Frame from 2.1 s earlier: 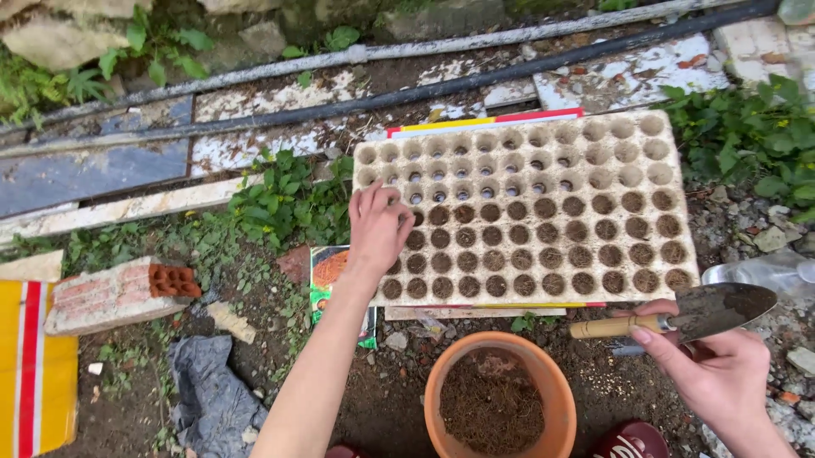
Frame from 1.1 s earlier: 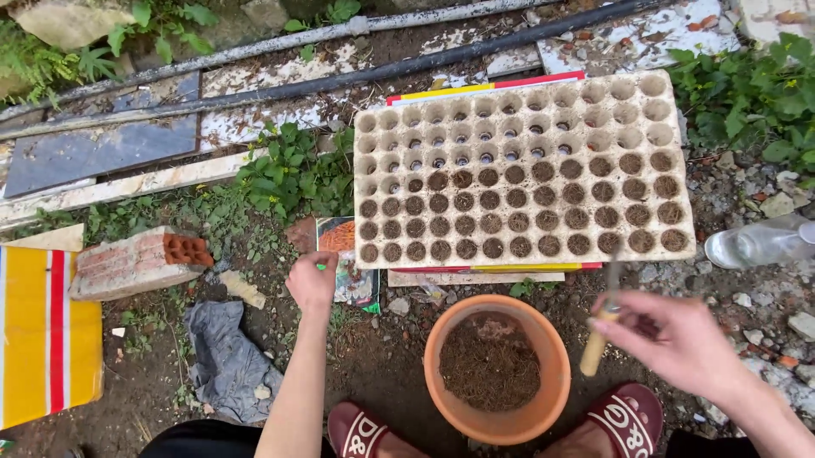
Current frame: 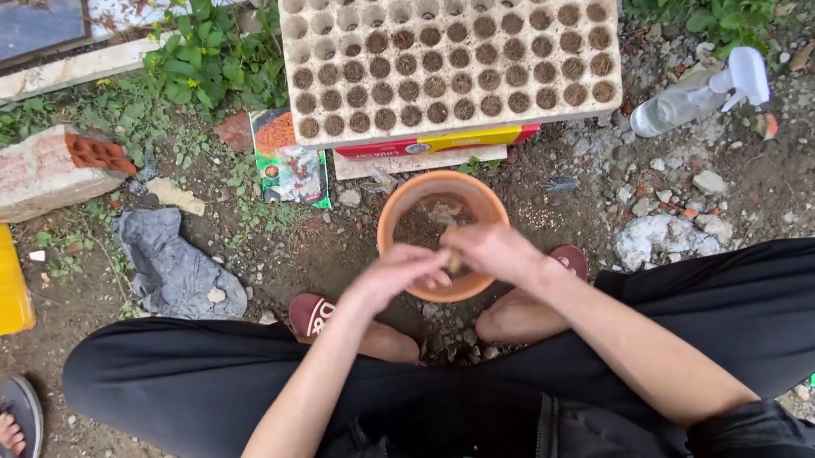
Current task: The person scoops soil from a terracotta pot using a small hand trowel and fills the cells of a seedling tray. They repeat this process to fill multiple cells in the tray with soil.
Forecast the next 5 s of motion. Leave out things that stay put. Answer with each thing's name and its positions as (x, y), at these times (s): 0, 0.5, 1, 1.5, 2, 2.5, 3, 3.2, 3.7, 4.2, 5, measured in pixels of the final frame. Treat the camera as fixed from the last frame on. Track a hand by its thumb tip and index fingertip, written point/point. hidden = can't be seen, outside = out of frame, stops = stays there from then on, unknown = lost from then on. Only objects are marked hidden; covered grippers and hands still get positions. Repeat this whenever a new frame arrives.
small hand trowel with wooden handle: (451, 248) (463, 223) (480, 200) (463, 216) (484, 212) (482, 215) (480, 208) (479, 209) (478, 207) (474, 197) (478, 199)
terracotta pot of soil: (442, 235) (445, 238) (448, 240) (456, 240) (456, 242) (459, 241) (464, 240) (464, 239) (461, 237) (453, 237) (454, 238)
left hand: (449, 252)/(449, 267) (390, 250)/(377, 243) (392, 257)/(379, 254) (408, 262)/(392, 257) (408, 270)/(393, 267) (412, 269)/(400, 269) (416, 266)/(399, 258) (420, 267)/(401, 256) (412, 261)/(395, 251) (400, 259)/(389, 252) (404, 261)/(390, 251)
right hand: (458, 252)/(453, 246) (461, 224)/(460, 224) (475, 201)/(474, 201) (460, 219)/(452, 207) (488, 206)/(482, 223) (487, 200)/(482, 222) (494, 195)/(482, 201) (490, 199)/(478, 207) (485, 202)/(480, 201) (494, 183)/(481, 188) (497, 180)/(487, 206)

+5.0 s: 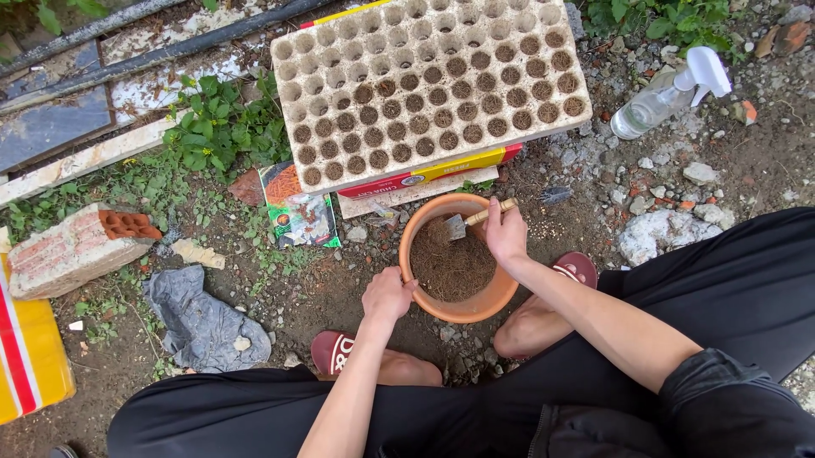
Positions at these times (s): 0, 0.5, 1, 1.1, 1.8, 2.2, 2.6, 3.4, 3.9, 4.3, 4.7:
small hand trowel with wooden handle: (476, 219) (474, 216) (465, 218) (466, 219) (466, 220) (470, 226) (464, 223) (459, 209) (401, 113) (371, 91) (349, 80)
terracotta pot of soil: (460, 258) (460, 258) (462, 260) (462, 260) (462, 259) (463, 258) (466, 258) (450, 259) (421, 254) (404, 231) (404, 231)
left hand: (415, 285)/(400, 278) (416, 286)/(403, 279) (418, 286)/(403, 277) (416, 285)/(404, 279) (417, 285)/(402, 275) (417, 284)/(400, 272) (422, 284)/(403, 271) (417, 282)/(392, 280) (352, 227)/(344, 221) (301, 116)/(302, 104) (312, 107)/(310, 94)
right hand: (491, 200)/(486, 225) (496, 199)/(483, 217) (497, 199)/(483, 208) (495, 199)/(483, 210) (491, 203)/(478, 215) (492, 208)/(482, 218) (490, 207)/(479, 219) (501, 187)/(489, 198) (441, 100)/(435, 106) (405, 76)/(398, 79) (371, 69)/(367, 70)

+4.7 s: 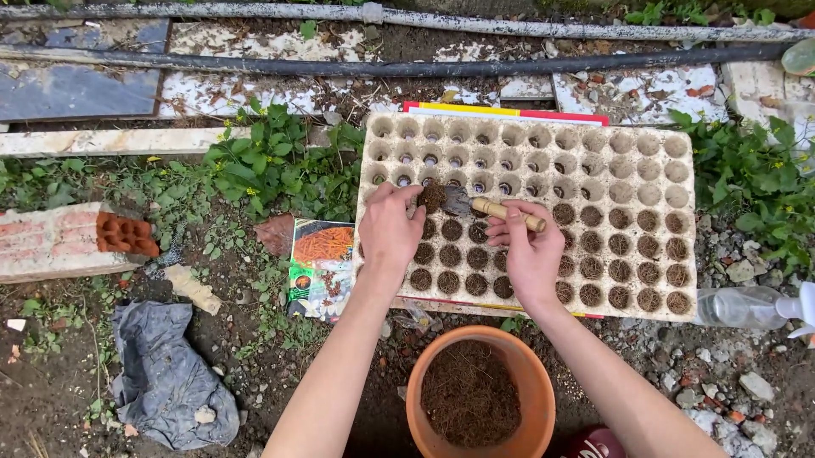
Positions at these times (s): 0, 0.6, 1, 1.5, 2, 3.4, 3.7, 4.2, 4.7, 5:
small hand trowel with wooden handle: (479, 205) (474, 212) (484, 215) (477, 229) (475, 228) (456, 235) (472, 235) (468, 243) (440, 251) (450, 246)
terracotta pot of soil: (480, 397) (480, 397) (480, 397) (480, 397) (480, 397) (480, 397) (505, 414) (501, 438) (486, 451) (483, 455)
left hand: (419, 208)/(420, 192) (414, 211)/(417, 203) (407, 210)/(420, 199) (407, 211)/(429, 194) (406, 213)/(428, 201) (422, 420)/(422, 392) (441, 436)/(428, 407) (445, 450)/(430, 417) stops
right hand: (512, 207)/(504, 202) (494, 227)/(490, 217) (508, 229)/(499, 220) (501, 241)/(495, 234) (496, 241)/(491, 233) (463, 275)/(458, 257) (476, 264)/(471, 246) (475, 270)/(473, 251) (463, 285)/(442, 269) (451, 275)/(454, 262)

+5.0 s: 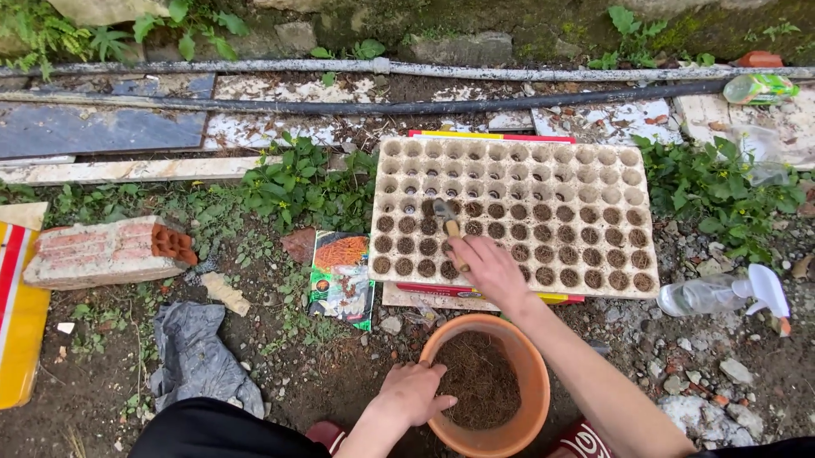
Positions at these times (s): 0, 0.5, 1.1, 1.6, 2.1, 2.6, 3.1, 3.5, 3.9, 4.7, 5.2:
small hand trowel with wooden handle: (451, 226) (476, 207) (475, 202) (475, 201) (495, 209) (483, 214) (513, 180) (478, 176) (466, 186) (455, 194) (465, 195)
terracotta pot of soil: (484, 385) (487, 383) (487, 379) (489, 379) (492, 379) (494, 379) (487, 378) (485, 372) (486, 366) (474, 361) (474, 361)
left hand: (449, 403)/(436, 378) (449, 401)/(436, 376) (448, 401)/(435, 378) (451, 399)/(438, 373) (453, 397)/(440, 373) (454, 398)/(441, 374) (453, 401)/(438, 382) (451, 398)/(437, 376) (459, 385)/(447, 368) (422, 287)/(375, 241) (423, 294)/(381, 253)
right hand: (452, 251)/(455, 239) (502, 215)/(492, 204) (503, 196)/(490, 193) (503, 197)/(492, 193) (527, 207)/(515, 205) (509, 216)/(498, 213) (503, 205)/(495, 193) (460, 195)/(468, 194) (450, 201)/(456, 195) (440, 205)/(450, 209) (444, 204)/(464, 217)

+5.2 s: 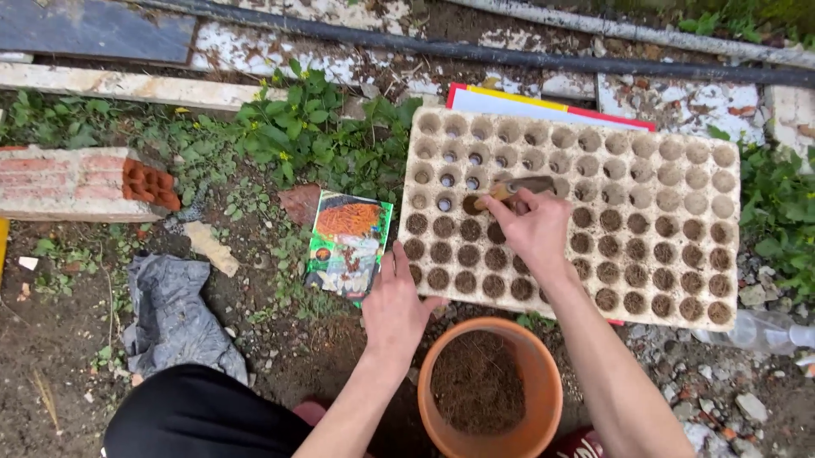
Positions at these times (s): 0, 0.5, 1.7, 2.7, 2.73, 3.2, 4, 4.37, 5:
white foam seedling tray: (569, 215) (577, 216) (577, 218) (585, 229) (584, 229) (580, 227) (579, 222) (583, 225) (580, 230)
left hand: (440, 301)/(394, 246) (447, 306)/(400, 244) (452, 304)/(398, 238) (453, 302)/(404, 237) (452, 302)/(404, 237) (457, 306)/(408, 237) (452, 300)/(404, 233) stops
right hand: (482, 197)/(506, 218) (476, 202)/(502, 226) (478, 203)/(497, 223) (484, 207)/(495, 228) (484, 209)/(499, 230) (485, 204)/(504, 226) (492, 198)/(501, 215) (481, 203)/(491, 215) (486, 198)/(493, 203)

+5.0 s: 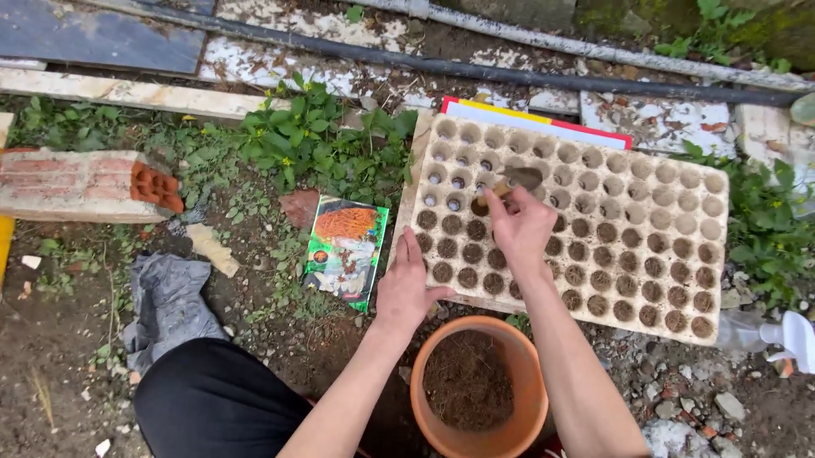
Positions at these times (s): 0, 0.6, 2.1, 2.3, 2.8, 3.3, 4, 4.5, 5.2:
small hand trowel with wooden handle: (508, 183) (547, 177) (562, 387) (549, 384) (544, 377) (533, 363) (548, 366) (541, 366) (527, 358)
terracotta pot of soil: (479, 387) (479, 387) (479, 387) (492, 379) stops
white foam seedling tray: (570, 225) (574, 218) (606, 241) stops
left hand: (451, 293)/(405, 228) (455, 292)/(406, 230) (429, 396)/(418, 375) (440, 403)/(425, 383) (444, 401)/(425, 381) (449, 403)/(427, 382) (438, 388)/(420, 369) (443, 392)/(429, 357) (448, 395)/(431, 358)
right hand: (485, 193)/(492, 198) (507, 187)/(510, 196) (563, 396)/(561, 379) (553, 397)/(546, 379) (551, 387)/(545, 375) (542, 367)/(533, 361) (552, 370)/(547, 361) (544, 371)/(541, 363) (551, 356)/(539, 352)

